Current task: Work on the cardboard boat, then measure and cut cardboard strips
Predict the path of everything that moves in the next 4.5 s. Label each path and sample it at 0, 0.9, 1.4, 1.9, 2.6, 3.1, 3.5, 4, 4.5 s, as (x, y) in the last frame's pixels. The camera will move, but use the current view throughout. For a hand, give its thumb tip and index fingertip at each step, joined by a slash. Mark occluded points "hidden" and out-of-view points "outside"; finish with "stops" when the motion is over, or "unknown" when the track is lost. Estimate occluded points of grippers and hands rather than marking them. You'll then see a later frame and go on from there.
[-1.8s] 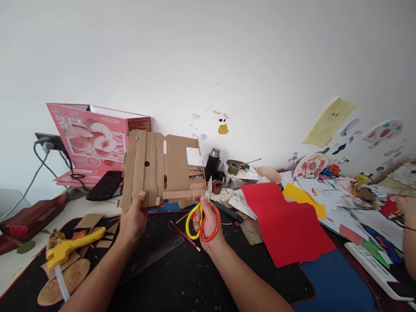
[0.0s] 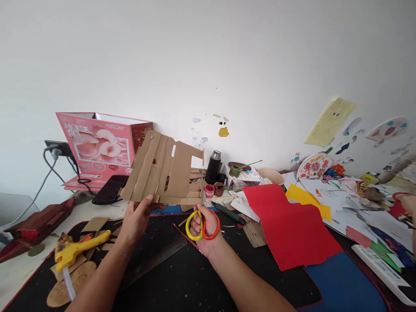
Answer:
brown cardboard sheet: (162, 172) (170, 170) (166, 172) (162, 173) (158, 174) (153, 173) (148, 172) (151, 172) (153, 173)
red and yellow scissors: (203, 218) (204, 219) (202, 219) (201, 220) (219, 211) (212, 214) (227, 228) (225, 239) (221, 242)
left hand: (152, 194)/(143, 210) (162, 200)/(156, 205) unknown
right hand: (198, 197)/(195, 210) (202, 198)/(196, 208) (199, 198)/(195, 209) (197, 197)/(193, 212) (215, 191)/(208, 196) (208, 196)/(200, 204) (211, 219)/(215, 230) (211, 242)/(219, 232) (207, 231)/(204, 225)

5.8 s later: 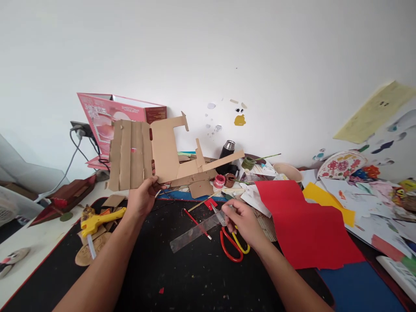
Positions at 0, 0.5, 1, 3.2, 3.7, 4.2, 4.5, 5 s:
brown cardboard sheet: (153, 153) (173, 161) (188, 168) (188, 171) stops
metal ruler: (197, 231) (246, 178) (228, 185) (219, 177) stops
left hand: (160, 177)/(156, 176) (172, 183)/(170, 172) (181, 191)/(180, 202) (183, 197)/(182, 208) (183, 197)/(184, 200) (182, 198)/(180, 210) (183, 197)/(183, 209) unknown
right hand: (221, 205)/(223, 212) (264, 186)/(263, 195) (247, 184)/(247, 194) (235, 182)/(235, 194) stops

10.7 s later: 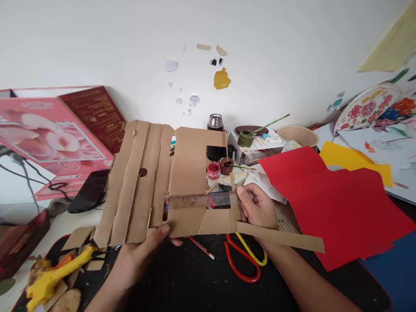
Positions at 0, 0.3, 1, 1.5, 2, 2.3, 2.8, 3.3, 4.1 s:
brown cardboard sheet: (170, 180) (170, 180) (163, 178) (80, 178) (93, 177) (103, 175) (109, 173) (123, 176) (127, 175)
metal ruler: (203, 200) (203, 200) (213, 193) (185, 207) (164, 249) (168, 260) (152, 278) (154, 297) (154, 297)
left hand: (165, 225)/(169, 235) (164, 225)/(168, 239) (161, 212)/(163, 212) (104, 201)/(98, 203) (119, 203)/(116, 202) (124, 204)/(127, 201) (129, 207)/(136, 196) (139, 208)/(143, 189) (143, 207)/(145, 195)
right hand: (237, 185)/(241, 198) (237, 185)/(241, 197) (245, 182)/(249, 194) (233, 189)/(238, 200) (188, 211)/(196, 220) (199, 225)/(212, 236) (174, 273)/(184, 265) (214, 246)/(214, 236) (240, 247)/(239, 233)

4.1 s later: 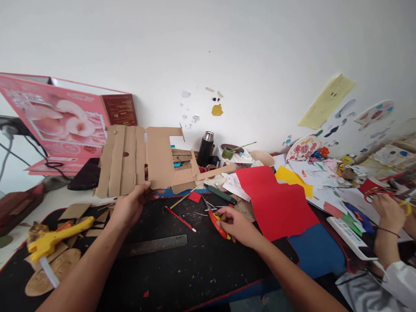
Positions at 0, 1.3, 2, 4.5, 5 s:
brown cardboard sheet: (146, 159) (128, 155) (122, 150) hidden (139, 155)
red and yellow scissors: (218, 222) (195, 225) (178, 207) (185, 207) (185, 207)
left hand: (154, 183)/(153, 177) (141, 178)/(141, 178) (142, 179)/(135, 166) unknown
right hand: (215, 223)/(214, 216) (203, 208)/(177, 223) (165, 200)/(164, 202) (171, 203)/(171, 203) (171, 203)/(172, 204)

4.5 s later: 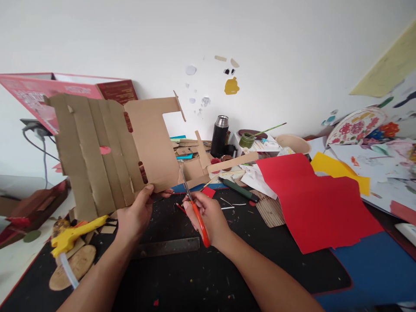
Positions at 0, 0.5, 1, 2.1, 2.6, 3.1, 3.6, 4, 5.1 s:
brown cardboard sheet: hidden (137, 150) (138, 151) hidden hidden (141, 151) (145, 154) (146, 154) (148, 156)
right hand: (178, 205)/(179, 203) (179, 204)/(182, 204) (185, 204)/(181, 204) (177, 208)/(178, 201) (172, 217)/(177, 203) (181, 201)/(181, 203) (182, 199)/(190, 211) (186, 199)/(193, 211) (187, 200)/(193, 211)

